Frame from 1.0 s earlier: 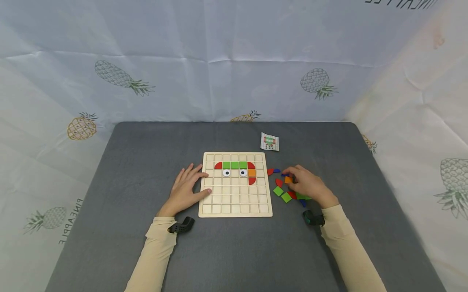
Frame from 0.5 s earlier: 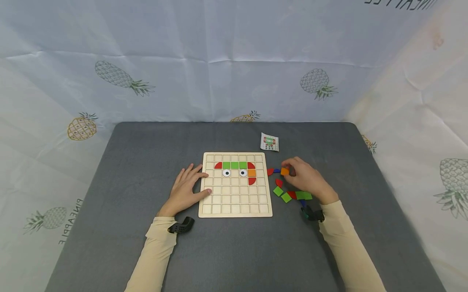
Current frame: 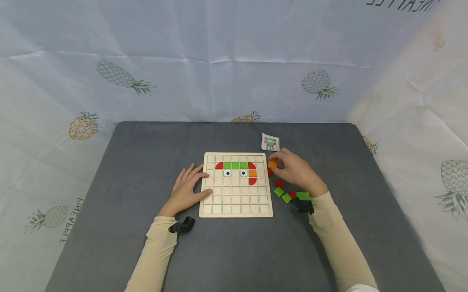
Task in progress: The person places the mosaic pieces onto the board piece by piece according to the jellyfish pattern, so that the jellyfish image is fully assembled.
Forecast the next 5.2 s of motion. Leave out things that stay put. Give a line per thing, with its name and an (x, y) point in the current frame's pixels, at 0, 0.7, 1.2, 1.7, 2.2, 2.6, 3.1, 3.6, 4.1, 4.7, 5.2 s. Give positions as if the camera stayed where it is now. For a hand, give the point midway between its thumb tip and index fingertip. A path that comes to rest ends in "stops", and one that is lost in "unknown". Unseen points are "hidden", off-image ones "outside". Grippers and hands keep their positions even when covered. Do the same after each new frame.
orange square mosaic piece: (272, 164) (246, 159) (227, 160) (220, 166) (218, 171) stops
right hand: (271, 166) (244, 161) (225, 163) (216, 169) (214, 172) (214, 174) (214, 175) (215, 172) (224, 163) (254, 163) (276, 164)

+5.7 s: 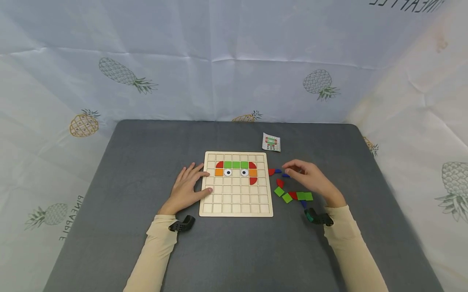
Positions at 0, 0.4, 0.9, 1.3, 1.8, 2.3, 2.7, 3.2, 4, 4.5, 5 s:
red quarter-circle mosaic piece: (280, 182) (280, 182) (280, 182) (280, 182) (280, 182) (280, 182) (281, 184) (281, 179) (249, 161) (232, 166) (221, 175)
right hand: (285, 171) (290, 176) (294, 183) (300, 188) (293, 189) (282, 186) (280, 187) (280, 181) (249, 162) (231, 166) (220, 175)

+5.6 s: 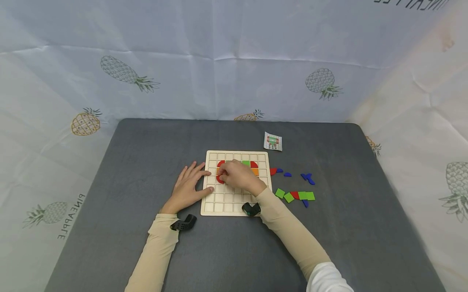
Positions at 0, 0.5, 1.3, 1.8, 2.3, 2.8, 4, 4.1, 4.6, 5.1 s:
green square mosaic piece: (280, 194) (280, 194) (280, 194) (280, 194) (280, 194) (280, 194) (281, 192) (281, 191) (277, 177) (262, 165)
right hand: (219, 178) (221, 178) (236, 170) (257, 169) (276, 174) (283, 182) (282, 196) (282, 194) (280, 179) (263, 166)

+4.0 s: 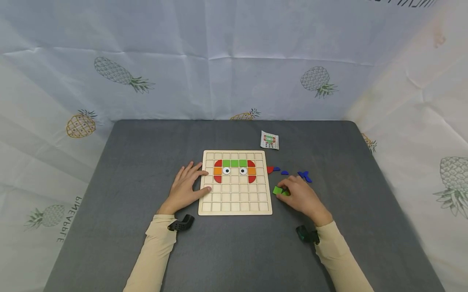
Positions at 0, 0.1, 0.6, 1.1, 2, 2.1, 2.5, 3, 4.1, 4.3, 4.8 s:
green square mosaic piece: (278, 191) (278, 190) (274, 176) (259, 164) (243, 174) (243, 175) (243, 178) stops
right hand: (279, 194) (279, 193) (277, 178) (260, 165) (242, 172) (242, 173) (242, 175) (242, 177) (252, 171) (261, 171) (286, 173)

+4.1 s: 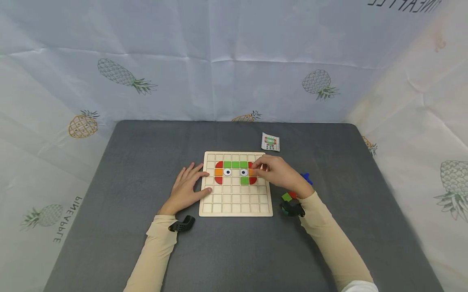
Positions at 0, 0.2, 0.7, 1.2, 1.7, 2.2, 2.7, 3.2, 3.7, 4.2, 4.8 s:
green square mosaic piece: (302, 195) (302, 195) (302, 195) (302, 195) (302, 195) (301, 194) (298, 189) (279, 175) (255, 173) (243, 172) (237, 177)
right hand: (254, 172) (263, 173) (288, 175) (297, 184) (300, 192) (299, 197) (298, 190) (279, 175) (255, 172) (242, 169) (233, 175)

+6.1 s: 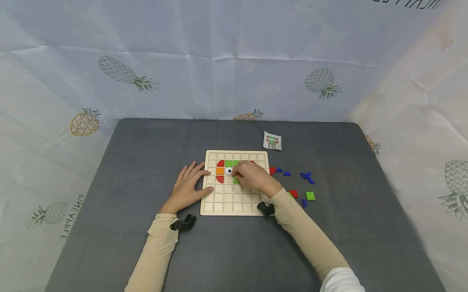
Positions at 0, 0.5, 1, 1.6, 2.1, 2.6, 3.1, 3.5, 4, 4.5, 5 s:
green square mosaic piece: (311, 195) (311, 195) (311, 195) (311, 195) (311, 195) (310, 196) (310, 196) (305, 190) (296, 177) (285, 169) (269, 160)
right hand: (233, 178) (234, 176) (249, 175) (280, 181) (301, 185) (308, 193) (308, 196) (306, 188) (296, 176) (284, 167) (268, 160)

